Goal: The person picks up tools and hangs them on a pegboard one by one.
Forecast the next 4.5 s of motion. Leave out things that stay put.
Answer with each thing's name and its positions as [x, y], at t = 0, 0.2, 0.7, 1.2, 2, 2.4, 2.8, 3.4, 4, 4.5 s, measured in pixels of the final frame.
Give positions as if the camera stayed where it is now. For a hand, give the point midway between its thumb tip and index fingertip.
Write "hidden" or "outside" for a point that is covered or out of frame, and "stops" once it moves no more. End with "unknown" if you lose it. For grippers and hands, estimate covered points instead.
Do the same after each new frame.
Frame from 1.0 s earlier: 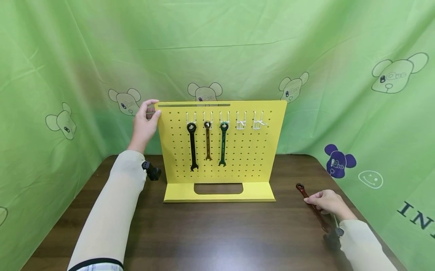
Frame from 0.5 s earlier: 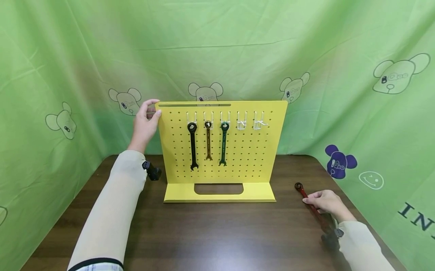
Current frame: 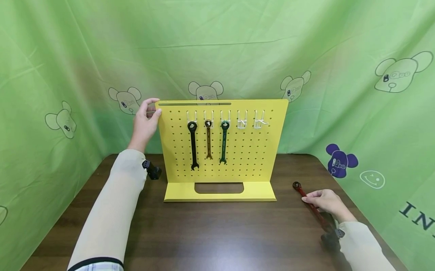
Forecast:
red combination wrench: [311, 205] [311, 205] [303, 193] [290, 183] [262, 158] [254, 151] [251, 150] [242, 146] [242, 144] [241, 142]
right hand: [316, 200] [314, 199] [308, 188] [296, 174] [269, 151] [261, 144] [258, 143] [254, 141] [254, 141] [256, 144]

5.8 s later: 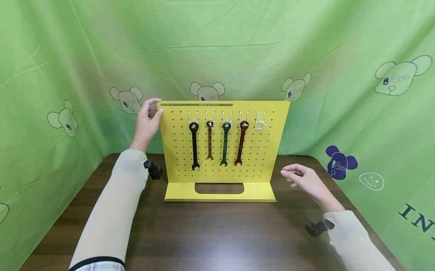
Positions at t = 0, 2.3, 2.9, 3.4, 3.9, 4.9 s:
silver combination wrench: hidden [332, 214] [335, 214] [331, 209] [315, 193] [280, 153]
right hand: [294, 171] [339, 207] [340, 206] [338, 201] [322, 185] [288, 148]

